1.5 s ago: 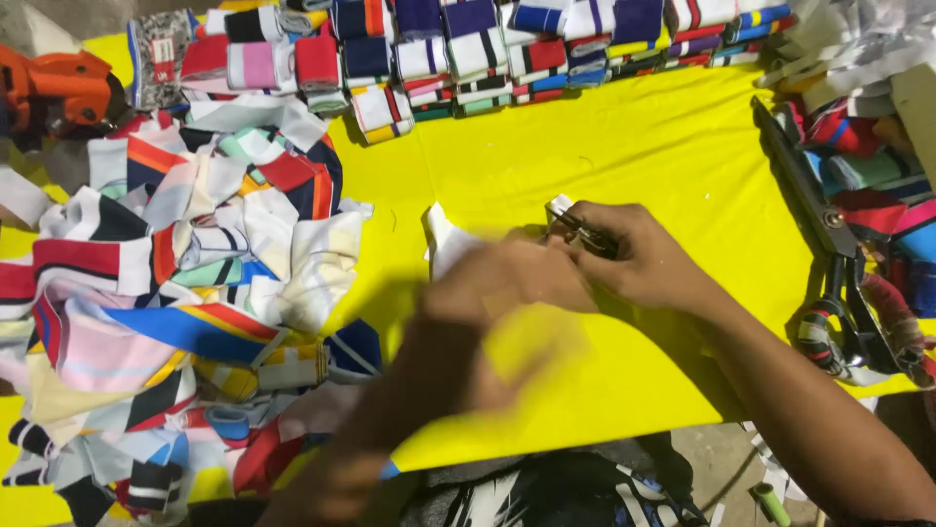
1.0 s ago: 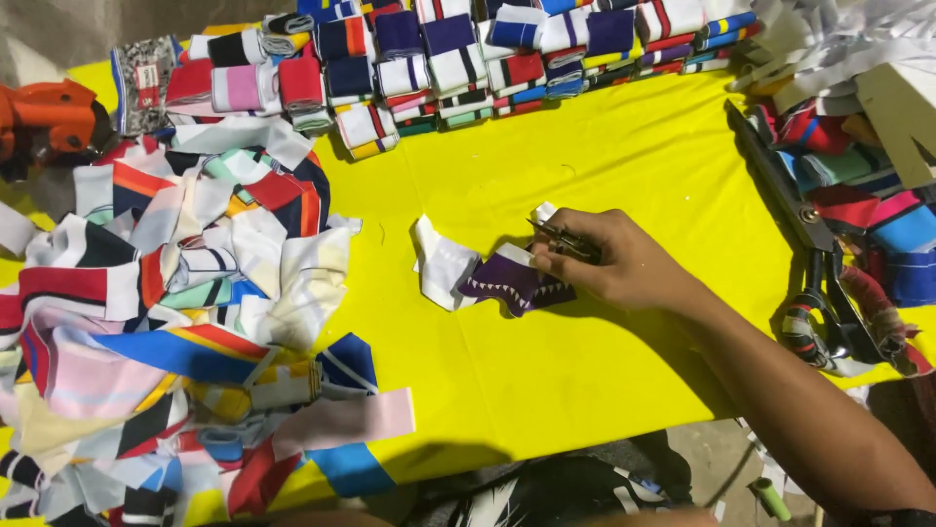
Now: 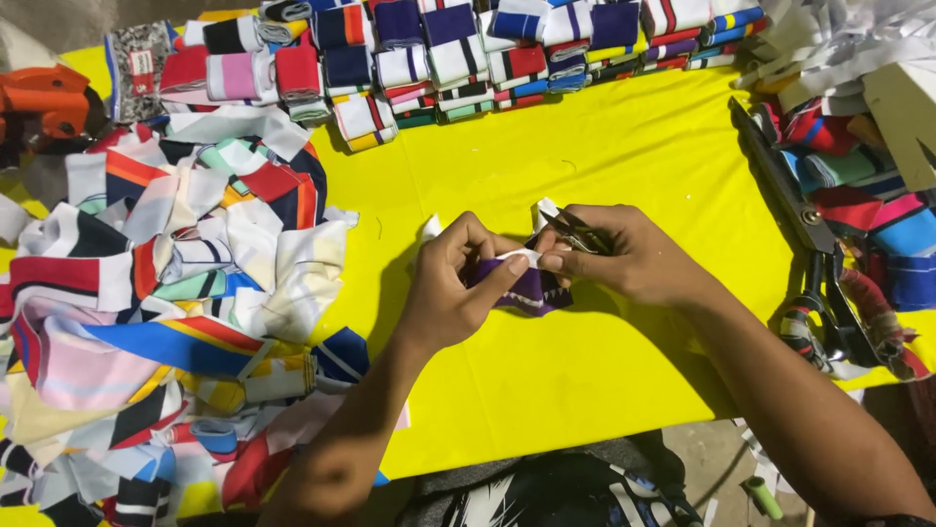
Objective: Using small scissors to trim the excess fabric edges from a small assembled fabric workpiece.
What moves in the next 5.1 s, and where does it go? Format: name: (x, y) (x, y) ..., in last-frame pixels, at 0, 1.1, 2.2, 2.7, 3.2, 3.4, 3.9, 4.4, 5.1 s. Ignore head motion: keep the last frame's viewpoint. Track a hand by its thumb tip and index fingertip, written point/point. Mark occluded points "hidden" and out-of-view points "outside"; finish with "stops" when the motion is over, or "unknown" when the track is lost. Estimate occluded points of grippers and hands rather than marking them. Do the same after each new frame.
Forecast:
small black thread snips: (576, 233) (586, 223) (560, 247) stops
purple patterned fabric strip with white edge: (521, 283) (522, 275) (507, 268) (511, 267) (515, 267) stops
left hand: (521, 260)/(489, 273) (504, 265)/(495, 266) (507, 253)/(516, 234) (514, 257)/(515, 227) (516, 258)/(519, 230) stops
right hand: (547, 263)/(539, 258) (553, 252)/(544, 245) (545, 255)/(526, 243) (545, 247)/(528, 238) (547, 247)/(530, 238) (542, 251)/(526, 241) (544, 248)/(525, 238) stops

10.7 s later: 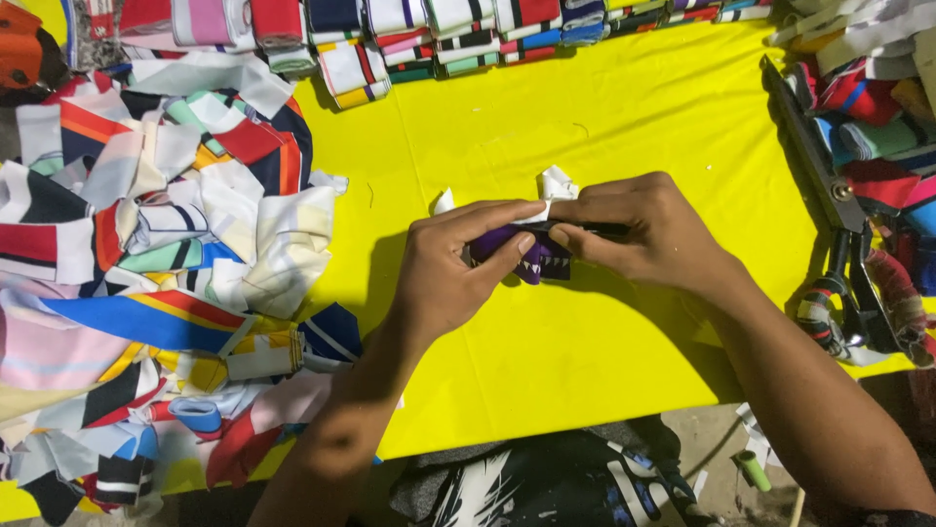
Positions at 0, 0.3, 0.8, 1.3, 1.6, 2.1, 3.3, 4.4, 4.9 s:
small black thread snips: (573, 227) (573, 225) (577, 225) (574, 216) (576, 203) (608, 207) (587, 217) (582, 209) (585, 209)
purple patterned fabric strip with white edge: (526, 250) (527, 249) (528, 246) (519, 232) (536, 243) (548, 244) (531, 260) stops
left hand: (530, 232)/(543, 198) (521, 233)/(536, 199) (524, 231)/(536, 183) (493, 214)/(507, 165) (513, 227)/(532, 190) (521, 228)/(528, 213) (531, 277)/(524, 247) (487, 227)/(520, 229) (498, 229)/(526, 231)
right hand: (552, 227)/(532, 216) (555, 226)/(535, 213) (556, 228)/(536, 217) (563, 222)/(542, 206) (576, 223)/(546, 201) (567, 225)/(565, 217) (545, 243)/(548, 250) (552, 231)/(553, 235) (557, 226)/(555, 234)

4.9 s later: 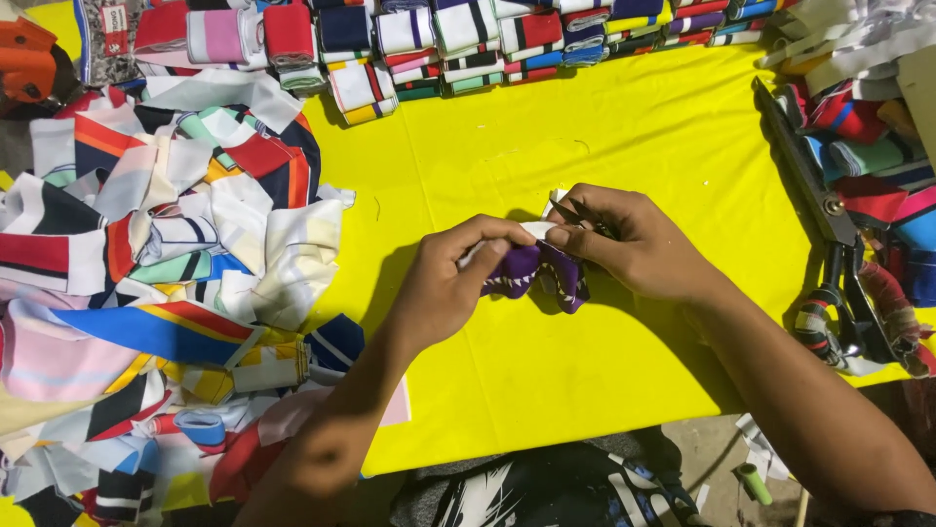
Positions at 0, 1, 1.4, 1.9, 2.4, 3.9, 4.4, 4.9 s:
small black thread snips: (585, 221) (581, 221) (581, 225) (585, 220) (581, 223) (571, 243) stops
left hand: (502, 241)/(528, 242) (513, 249)/(530, 238) (520, 256)/(522, 243) (522, 260)/(525, 248) (528, 272)/(535, 262) (508, 253)/(514, 233) (510, 256)/(514, 232) (519, 255)/(525, 231)
right hand: (558, 238)/(557, 245) (550, 240)/(551, 249) (549, 239)/(550, 248) (552, 235)/(553, 247) (548, 237)/(549, 250) (566, 248)/(541, 238) stops

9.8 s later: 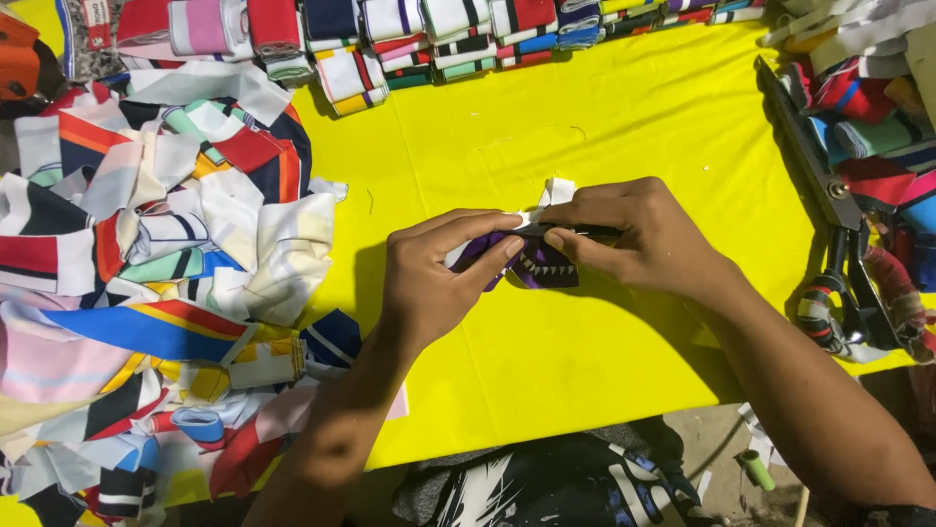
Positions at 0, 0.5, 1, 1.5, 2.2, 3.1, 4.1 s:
left hand: (516, 243)/(518, 216) (516, 246)/(519, 221) (517, 244)/(521, 218) (508, 236)/(510, 209) (482, 224)/(466, 184) (523, 261)/(518, 246) (542, 280)/(524, 236)
right hand: (550, 231)/(529, 220) (550, 235)/(529, 220) (547, 232)/(527, 217) (555, 227)/(534, 215) (561, 239)/(540, 227) (538, 271)/(534, 246) (548, 267)/(548, 253)

